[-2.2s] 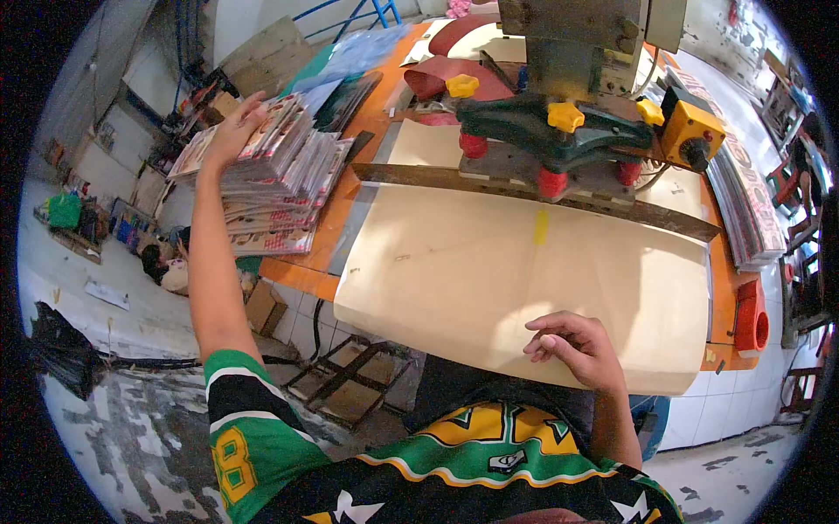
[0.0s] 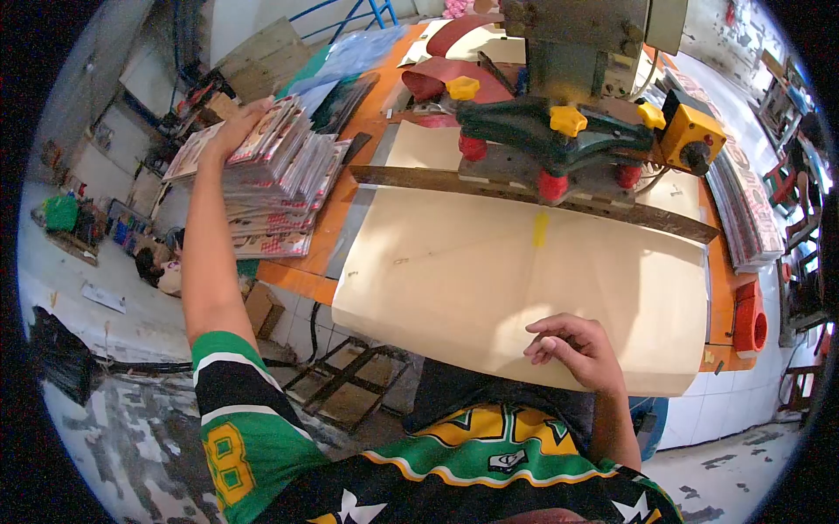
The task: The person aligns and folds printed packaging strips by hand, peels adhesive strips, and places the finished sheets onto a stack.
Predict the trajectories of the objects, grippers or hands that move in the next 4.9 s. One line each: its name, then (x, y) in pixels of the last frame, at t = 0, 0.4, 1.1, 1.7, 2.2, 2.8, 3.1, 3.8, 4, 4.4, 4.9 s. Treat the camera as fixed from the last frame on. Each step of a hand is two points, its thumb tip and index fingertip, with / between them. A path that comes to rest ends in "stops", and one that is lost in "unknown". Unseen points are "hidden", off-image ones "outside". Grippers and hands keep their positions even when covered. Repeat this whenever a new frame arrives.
left hand: (265, 104)/(268, 105) (268, 106)/(270, 109) (263, 108)/(263, 113) (264, 105)/(264, 108) (268, 100)/(274, 100) (268, 106)/(273, 103) (269, 110)/(277, 104) (273, 108)/(280, 102) (270, 99)/(277, 100) (289, 101)/(292, 97) (286, 105)/(290, 96)

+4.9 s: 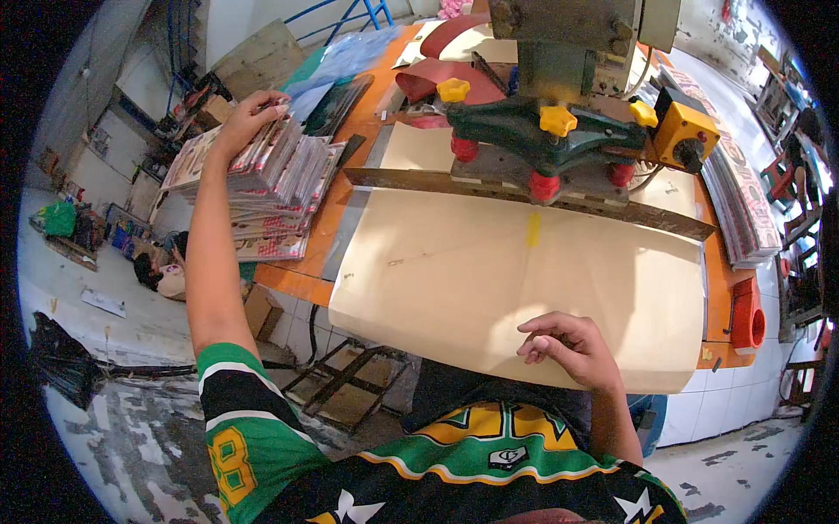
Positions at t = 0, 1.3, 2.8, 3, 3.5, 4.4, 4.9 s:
left hand: (280, 110)/(284, 101) (266, 101)/(277, 100) (213, 168)/(203, 183) (212, 168)/(197, 186) (209, 163)/(197, 177) (200, 164)/(189, 178) (202, 172)/(198, 175)

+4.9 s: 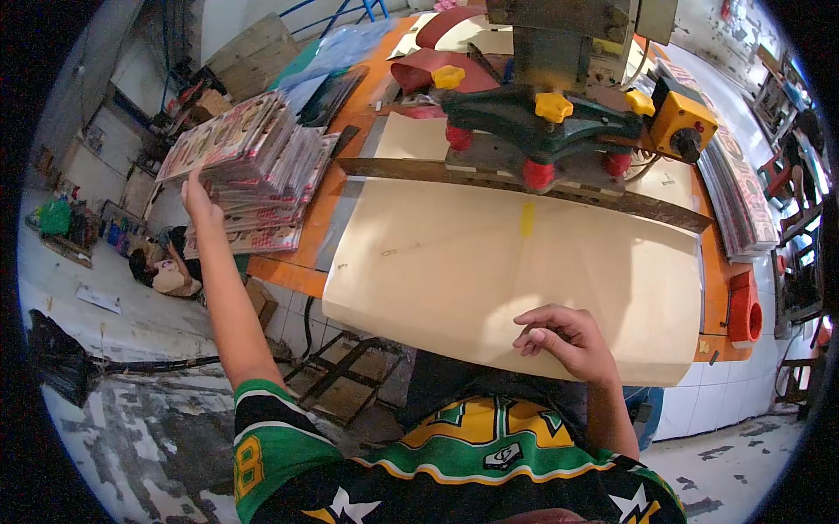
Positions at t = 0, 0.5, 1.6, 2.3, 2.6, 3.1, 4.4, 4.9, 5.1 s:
left hand: (196, 165)/(192, 167) (196, 158)/(197, 162) (196, 153)/(196, 158) (198, 153)/(194, 155) (198, 154)/(195, 157) (196, 154)/(194, 157) (190, 156)/(189, 162) (187, 182)/(170, 191) (200, 187)/(181, 192)

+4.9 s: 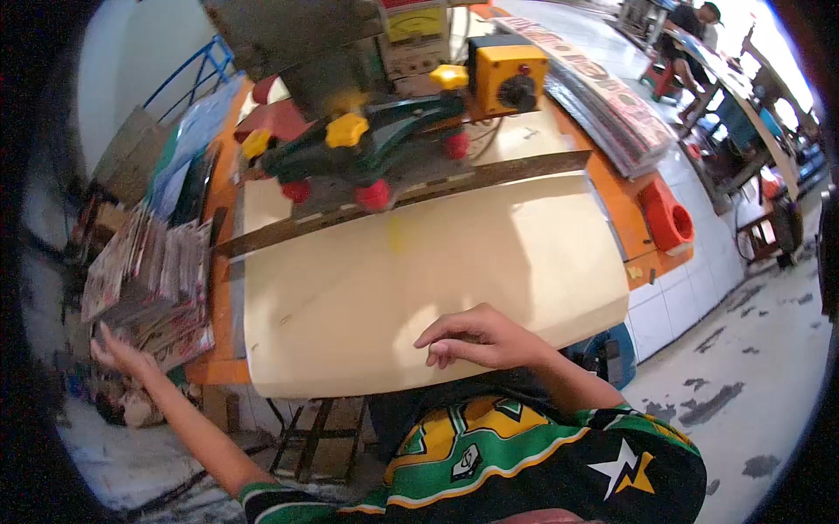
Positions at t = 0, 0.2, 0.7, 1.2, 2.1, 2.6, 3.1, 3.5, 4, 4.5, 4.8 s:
long printed packaging strip: (599, 76) (599, 76) (599, 76) (599, 76) (599, 76) (601, 63) (632, 95) (692, 123) (683, 222) (489, 300) (435, 316)
left hand: (103, 321)/(94, 333) (113, 323)/(102, 332) (137, 358)/(118, 357) (312, 354)/(307, 337) (318, 343)/(317, 330) (321, 338)/(320, 328) (325, 338)/(325, 330) (327, 339)/(328, 334) (370, 343)/(369, 323) (272, 337)/(268, 320) (231, 342)/(228, 319)
right hand: (440, 348)/(424, 346) (440, 348)/(425, 348) (588, 290)/(574, 278) (673, 128)/(676, 132) (668, 128)/(676, 131) (694, 113)/(696, 113) (728, 163)/(725, 154) (786, 203)/(783, 192) (792, 282)/(788, 264) (680, 218)/(662, 214) (608, 227)/(587, 234)

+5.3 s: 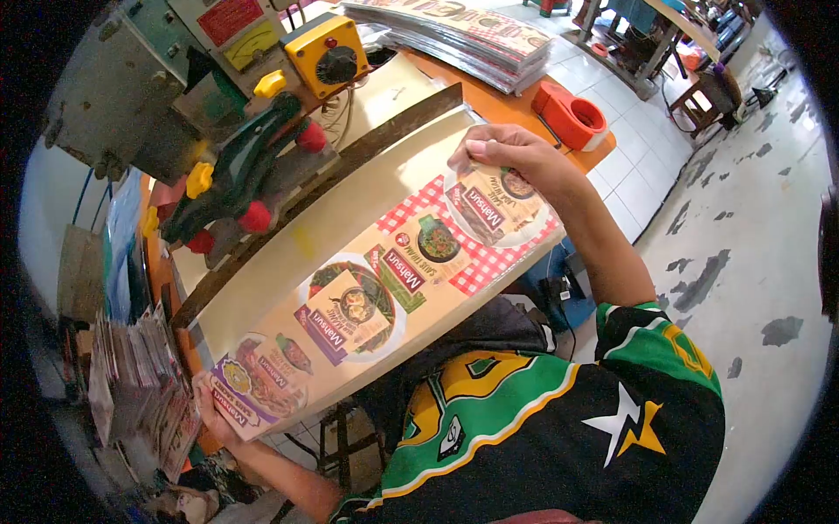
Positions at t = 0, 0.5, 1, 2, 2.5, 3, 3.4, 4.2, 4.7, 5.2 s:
long printed packaging strip: (367, 293) (366, 288) (361, 273) (343, 236) (346, 238) (340, 239) (334, 239) (344, 236) stops
left hand: (203, 384)/(205, 374) (201, 382)/(205, 374) (222, 384)/(225, 382) (217, 323)/(216, 316) (215, 324)/(214, 317) (214, 321)/(210, 315) (213, 324)/(210, 317) (215, 318)/(214, 311) (216, 321)/(214, 313) (225, 344)/(222, 337)
right hand: (474, 147)/(455, 162) (467, 155)/(458, 167) (494, 174)/(490, 170) (449, 144)/(441, 133) (448, 146)/(441, 134) (442, 143)/(439, 134) (438, 142)/(438, 133) (445, 141)/(442, 134) (445, 142)/(443, 135) (454, 152)/(449, 143)

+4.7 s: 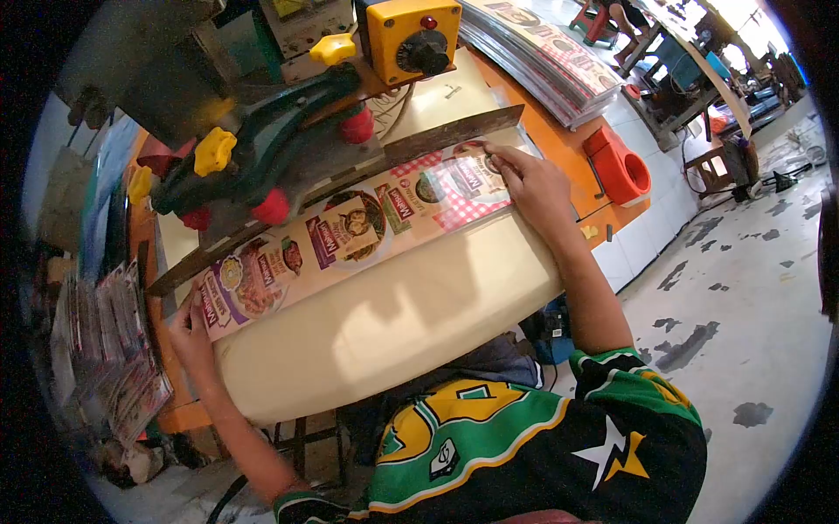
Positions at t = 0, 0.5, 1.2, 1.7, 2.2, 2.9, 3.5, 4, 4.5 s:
long printed packaging strip: (353, 227) (348, 229) (345, 229) (334, 236) (322, 243) (341, 232) (342, 233) (340, 234) (346, 233)
left hand: (197, 298)/(195, 287) (204, 329)/(201, 318) stops
right hand: (498, 163)/(495, 152) (507, 177)/(501, 165) stops

